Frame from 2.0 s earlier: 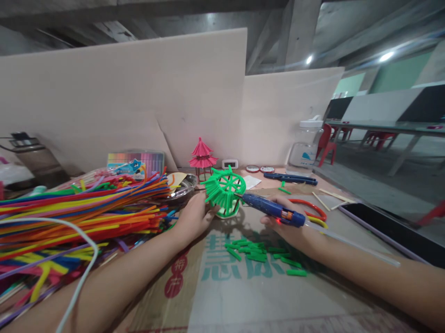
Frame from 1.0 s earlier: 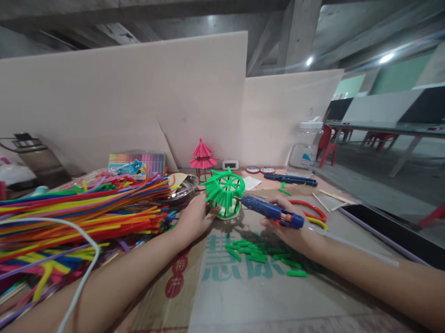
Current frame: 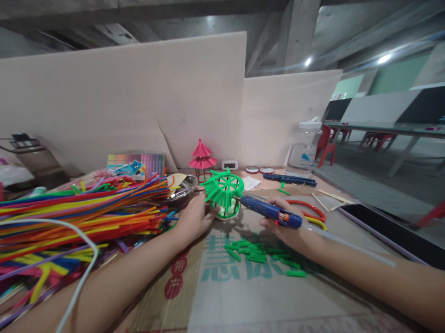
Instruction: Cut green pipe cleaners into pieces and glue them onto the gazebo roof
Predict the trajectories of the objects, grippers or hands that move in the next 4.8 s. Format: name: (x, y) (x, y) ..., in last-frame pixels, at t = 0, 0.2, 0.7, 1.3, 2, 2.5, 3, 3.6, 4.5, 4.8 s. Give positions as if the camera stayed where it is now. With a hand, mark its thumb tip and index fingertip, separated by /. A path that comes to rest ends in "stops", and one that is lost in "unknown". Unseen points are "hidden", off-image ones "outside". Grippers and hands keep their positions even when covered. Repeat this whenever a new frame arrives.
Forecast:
blue hot glue gun: (270, 211) (270, 211) (270, 210) (271, 174) (254, 173) stops
left hand: (218, 209)/(218, 198) (218, 209)/(219, 197) (216, 210)/(217, 198) (219, 211)/(218, 201) (223, 215)/(220, 205) (222, 213)/(216, 212) (223, 213)/(214, 211) (219, 209)/(215, 199) unknown
right hand: (258, 219)/(263, 213) (258, 219)/(263, 212) (257, 219)/(264, 213) (265, 181)/(264, 187) (256, 180)/(259, 180) (264, 196)/(265, 198) (247, 258)/(246, 244) (258, 245)/(254, 242) (254, 220)/(251, 229) (255, 218)/(250, 226)

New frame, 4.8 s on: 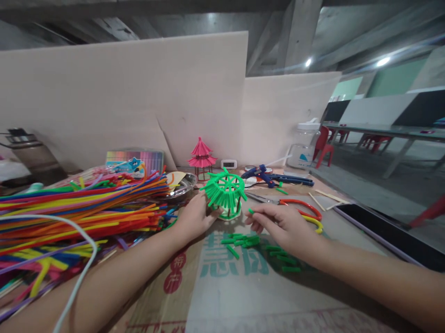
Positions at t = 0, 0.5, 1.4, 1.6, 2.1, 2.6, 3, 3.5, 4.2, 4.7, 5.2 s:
short green pipe cleaner piece: (251, 212) (246, 200) (244, 201) (245, 201) (246, 198) (248, 200) (248, 200) (249, 201) hidden hidden hidden
right hand: (253, 216)/(249, 223) (244, 203)/(246, 216) (244, 207)/(246, 222) (242, 208)/(245, 225) (242, 214)/(239, 195) (241, 215)/(243, 200) (242, 213)/(242, 199) (241, 211)/(240, 200) (248, 217)/(243, 207) (248, 216)/(241, 201) (245, 218)/(243, 208)

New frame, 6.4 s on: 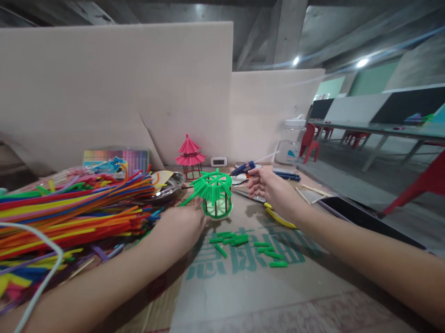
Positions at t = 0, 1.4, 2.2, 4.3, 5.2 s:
blue hot glue gun: (243, 169) (243, 169) (243, 169) hidden (260, 206)
left hand: (211, 218)/(203, 223) (236, 229)/(235, 217) (198, 205)/(191, 218) (206, 206)/(206, 192) unknown
right hand: (260, 167)/(250, 174) (236, 227)/(236, 226) (251, 192)/(252, 203) unknown

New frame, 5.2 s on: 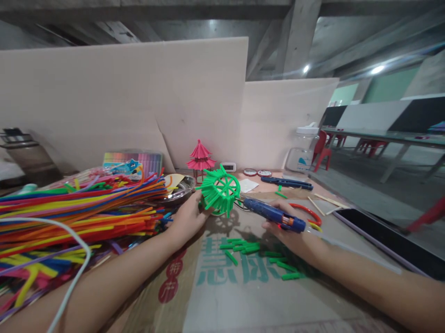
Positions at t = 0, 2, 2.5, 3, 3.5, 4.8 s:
right hand: (262, 221)/(269, 218) (262, 221)/(265, 216) (261, 222)/(264, 219) (261, 222)/(265, 217) (261, 221)/(264, 211) (259, 222)/(260, 213)

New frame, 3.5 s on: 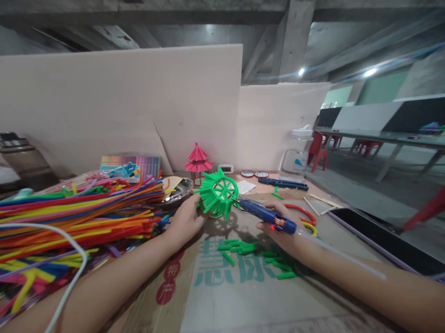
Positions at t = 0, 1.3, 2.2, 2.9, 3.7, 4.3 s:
blue hot glue gun: (266, 216) (261, 214) (262, 215) (253, 175) stops
right hand: (257, 222)/(261, 212) (255, 223)/(257, 214) (256, 222)/(261, 217) (252, 181)/(257, 181) (290, 198)/(287, 189) (357, 232)/(361, 214)

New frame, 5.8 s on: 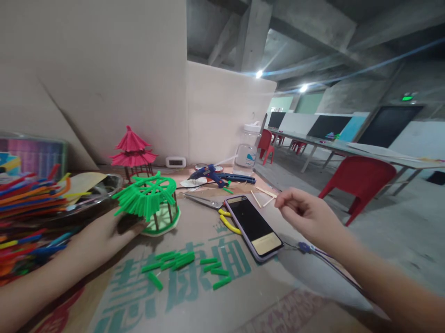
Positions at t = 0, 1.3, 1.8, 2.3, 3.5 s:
smartphone in purple case: (252, 226) (248, 230) (250, 226) (281, 216) (292, 234)
right hand: (281, 214)/(276, 215) (252, 256)/(258, 206) (255, 240)/(249, 198) (279, 224)/(281, 192) (175, 246)/(177, 246)

